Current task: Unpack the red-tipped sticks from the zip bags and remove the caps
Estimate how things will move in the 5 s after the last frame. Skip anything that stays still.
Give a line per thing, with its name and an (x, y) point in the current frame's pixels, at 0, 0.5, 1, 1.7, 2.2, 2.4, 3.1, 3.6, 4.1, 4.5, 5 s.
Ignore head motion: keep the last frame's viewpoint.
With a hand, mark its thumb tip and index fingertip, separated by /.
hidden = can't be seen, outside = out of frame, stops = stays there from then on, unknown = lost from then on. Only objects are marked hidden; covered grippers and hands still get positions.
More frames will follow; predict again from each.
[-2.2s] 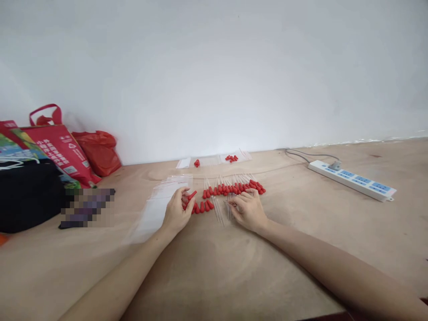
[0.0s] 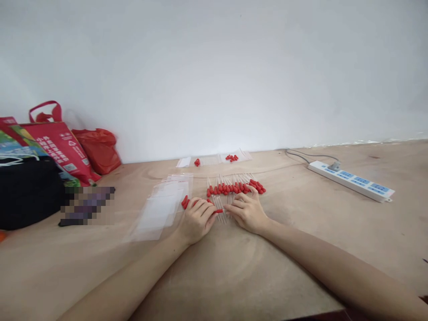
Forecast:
red rubber cap: (218, 211) (219, 214) (219, 218) (199, 196) (199, 202) hidden hidden hidden hidden hidden hidden
clear glass stick: (228, 210) (227, 214) (228, 217) (225, 195) (227, 205) hidden hidden hidden hidden hidden hidden
red rubber cap: hidden hidden hidden hidden (208, 193) (208, 193) (207, 192) (204, 190) (217, 211) (218, 215) (205, 213)
clear glass stick: hidden hidden hidden hidden hidden (208, 183) (208, 182) (216, 184) (228, 208) (225, 216) (234, 210)
left hand: (216, 213)/(218, 212) (218, 214)/(219, 215) (217, 216)/(217, 220) (196, 199)/(202, 192) (207, 203)/(204, 201) (210, 206)/(206, 201) (208, 190)/(205, 195) (200, 192)/(201, 194) (214, 212)/(214, 214) (218, 217)/(219, 215) (208, 216)/(210, 218)
right hand: (227, 211)/(225, 209) (228, 213)/(228, 214) (230, 216)/(230, 216) (237, 200)/(231, 196) (226, 210)/(225, 208) (221, 218)/(223, 209) (232, 227)/(229, 201) (237, 206)/(236, 190) (228, 214)/(228, 204) (227, 215)/(224, 214) (238, 210)/(236, 210)

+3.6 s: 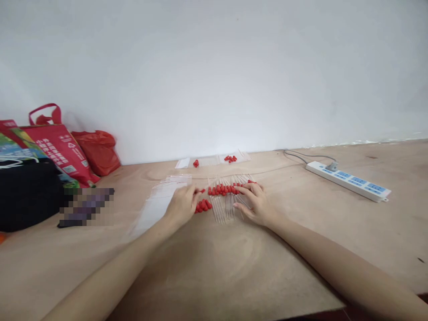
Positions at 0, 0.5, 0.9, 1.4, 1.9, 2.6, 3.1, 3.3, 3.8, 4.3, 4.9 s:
red rubber cap: (202, 191) (215, 211) (215, 216) (202, 214) (187, 194) (185, 199) hidden hidden hidden hidden hidden
clear glass stick: (214, 185) (225, 209) (223, 216) (232, 211) (227, 199) (229, 209) hidden hidden hidden hidden hidden
red rubber cap: hidden hidden hidden hidden (210, 192) (210, 192) (209, 190) (198, 179) (214, 212) (217, 215) (217, 219)
clear glass stick: hidden hidden hidden hidden hidden (210, 182) (211, 181) (203, 170) (224, 210) (224, 215) (225, 218)
left hand: (198, 193)/(199, 195) (212, 213)/(212, 215) (216, 218)/(217, 216) (206, 217)/(208, 219) (186, 197)/(185, 189) (194, 194)/(193, 194) (211, 185)/(206, 189) (200, 181)/(199, 182) (215, 213)/(215, 213) (216, 215)/(220, 214) (213, 218)/(218, 221)
right hand: (235, 207)/(234, 191) (225, 215)/(226, 205) (224, 216)/(221, 215) (235, 211)/(234, 211) (232, 202)/(229, 203) (220, 227)/(220, 208) (237, 199)/(237, 195) (239, 197)/(239, 191) (225, 216)/(221, 208) (225, 215)/(221, 211) (228, 217)/(227, 216)

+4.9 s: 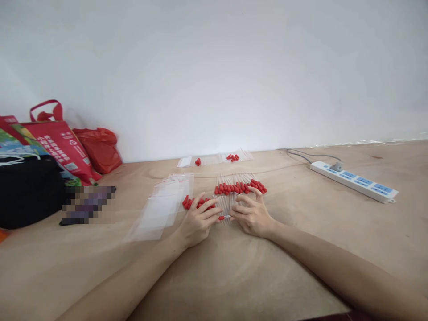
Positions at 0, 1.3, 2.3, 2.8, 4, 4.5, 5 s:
red rubber cap: (221, 218) (185, 197) hidden hidden hidden hidden hidden
clear glass stick: (229, 218) (230, 203) hidden hidden hidden hidden hidden
red rubber cap: hidden (217, 191) (216, 186) (213, 203) (221, 217) (195, 194) (189, 196)
clear glass stick: hidden hidden (218, 179) (225, 192) (228, 217) (232, 189) (235, 200)
left hand: (217, 217)/(222, 220) (191, 195)/(189, 195) (223, 188)/(218, 190) (209, 206)/(209, 205) (218, 216)/(221, 219) (192, 196)/(196, 192) (189, 197)/(188, 196)
right hand: (231, 216)/(230, 215) (227, 210)/(228, 206) (242, 199)/(241, 196) (235, 206)/(232, 189) (229, 216)/(228, 216) (245, 196)/(238, 191) (241, 199)/(237, 202)

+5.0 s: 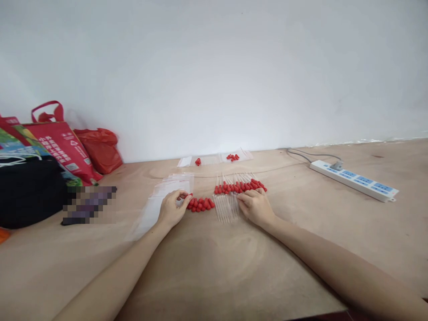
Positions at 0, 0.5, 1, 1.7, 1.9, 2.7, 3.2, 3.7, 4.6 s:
clear glass stick: (235, 200) (236, 209) hidden hidden hidden hidden hidden hidden hidden
red rubber cap: hidden (216, 191) (216, 191) (223, 185) (222, 184) (220, 210) (221, 216) (201, 205) (183, 199)
clear glass stick: hidden hidden hidden (223, 178) (223, 177) (230, 210) (229, 216) (239, 203) (240, 205)
left hand: (189, 196)/(188, 196) (185, 193)/(188, 192) (211, 191)/(210, 189) (232, 187)/(223, 190) (228, 185)/(223, 187) (213, 212)/(214, 216) (219, 214)/(221, 218) (203, 206)/(206, 211) (181, 194)/(182, 195)
right hand: (241, 199)/(237, 201) (226, 221)/(228, 203) (239, 198)/(240, 194) (243, 195)/(244, 194) (244, 195)/(243, 194) (231, 212)/(225, 207) (230, 214)/(229, 214) (244, 203)/(240, 203) (245, 203)/(243, 203)

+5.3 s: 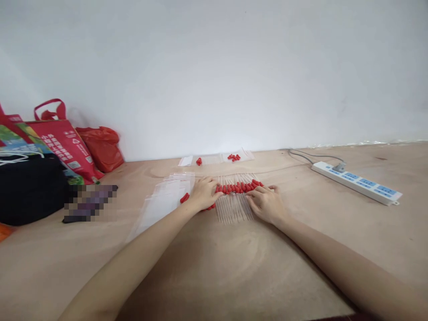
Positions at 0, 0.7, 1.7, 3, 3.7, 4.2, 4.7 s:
red rubber cap: (218, 188) (210, 191) (220, 219) (189, 189) (187, 201) hidden hidden
clear glass stick: (219, 180) (220, 181) (228, 219) (237, 198) (235, 208) hidden hidden
clear glass stick: hidden hidden hidden hidden (218, 181) (218, 181) (221, 190)
left hand: (221, 193)/(220, 189) (213, 192)/(216, 190) (221, 223)/(225, 215) (186, 193)/(185, 185) (197, 198)/(196, 198) (207, 192)/(205, 193) unknown
right hand: (249, 196)/(247, 196) (250, 192)/(247, 186) (229, 219)/(224, 216) (242, 200)/(238, 200) (228, 218)/(230, 205) (235, 206)/(234, 199) (248, 194)/(248, 191)

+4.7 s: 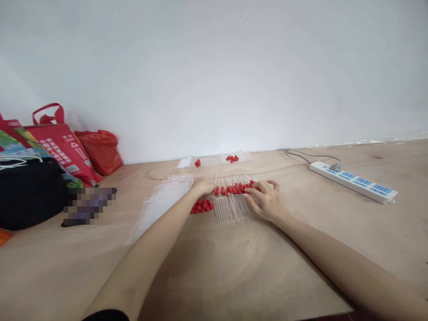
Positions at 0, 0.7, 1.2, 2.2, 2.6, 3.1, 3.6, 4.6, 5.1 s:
red rubber cap: (215, 199) (215, 213) (217, 215) (217, 220) (198, 202) (183, 192) (182, 199) hidden hidden
clear glass stick: (219, 192) (227, 211) (226, 215) (225, 220) (232, 199) (239, 203) (238, 211) hidden hidden
right hand: (246, 195)/(245, 192) (231, 218)/(230, 206) (227, 216)/(226, 213) (234, 217)/(226, 218) (242, 201)/(236, 197) (245, 201)/(240, 201) (235, 209)/(238, 206) (248, 192)/(249, 193) (243, 198)/(242, 187)

